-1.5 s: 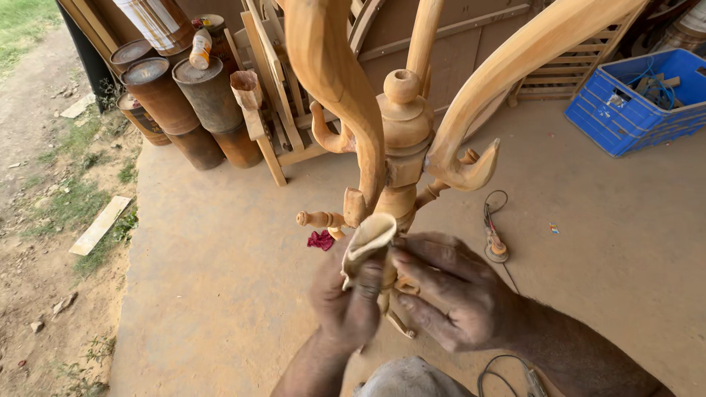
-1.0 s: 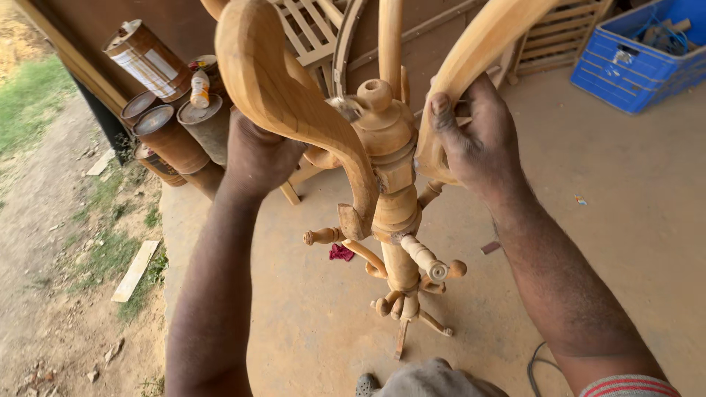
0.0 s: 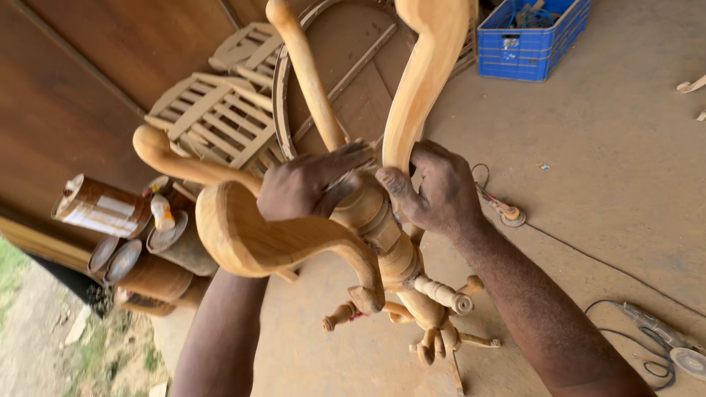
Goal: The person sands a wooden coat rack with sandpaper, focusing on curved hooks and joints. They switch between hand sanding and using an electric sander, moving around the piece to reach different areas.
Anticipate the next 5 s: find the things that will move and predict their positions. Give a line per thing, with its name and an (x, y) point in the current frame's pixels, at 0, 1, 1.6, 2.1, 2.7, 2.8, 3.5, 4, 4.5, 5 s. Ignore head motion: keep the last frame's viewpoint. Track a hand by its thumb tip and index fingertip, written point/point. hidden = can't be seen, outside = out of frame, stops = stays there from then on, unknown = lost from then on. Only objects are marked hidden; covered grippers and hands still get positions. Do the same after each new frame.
folded sandpaper: (359, 158) (337, 212) (336, 234) (335, 253) (355, 249) (336, 233) (372, 207) (338, 197) (339, 198) (250, 118)
left hand: (365, 178)/(365, 153) (317, 240)/(325, 220) (293, 231)/(295, 210) (325, 256)/(320, 225) (358, 263)/(347, 241) (344, 249)/(330, 231) (366, 228)/(367, 209) (341, 231)/(333, 209) (364, 219)/(325, 198) (250, 130)/(219, 120)
right hand: (379, 171)/(390, 160) (378, 167)/(396, 161) (374, 160)/(390, 157) (394, 153)/(407, 154) (431, 119)/(442, 119) (431, 118)/(439, 116) (458, 121)/(470, 95) (476, 118)/(498, 73) (473, 110)/(477, 93) (444, 115)/(443, 111)

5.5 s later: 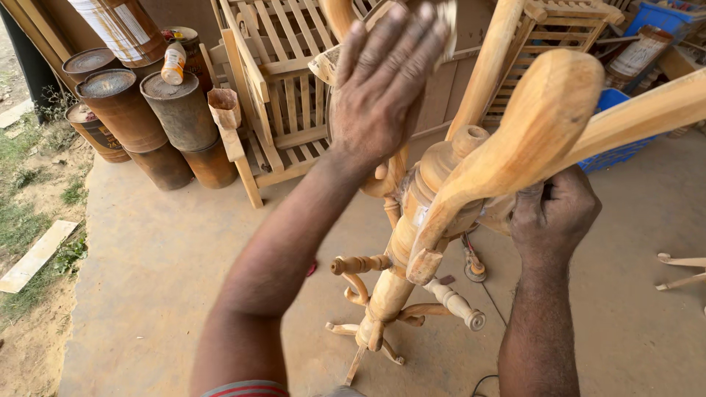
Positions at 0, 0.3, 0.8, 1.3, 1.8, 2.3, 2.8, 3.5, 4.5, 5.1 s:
folded sandpaper: (443, 30) (361, 117) (379, 41) (393, 36) (381, 181) (383, 174) (383, 168) (379, 58) outside (430, 120)
left hand: (401, 60)/(398, 25) (381, 166)/(404, 145) (354, 94)/(391, 52) (350, 96)/(407, 54) (344, 205)/(377, 183) (359, 198)/(390, 174) (392, 195)/(389, 158) (398, 83)/(407, 68) outside (424, 163)/(431, 121)
right hand: (527, 164)/(527, 175) (518, 172)/(517, 184) (511, 177)/(514, 188) (519, 169)/(522, 183) (525, 161)/(527, 172) (535, 166)/(536, 172) (547, 160)/(547, 161) (551, 162)/(552, 159) (534, 159)/(538, 172) (534, 160)/(537, 171)

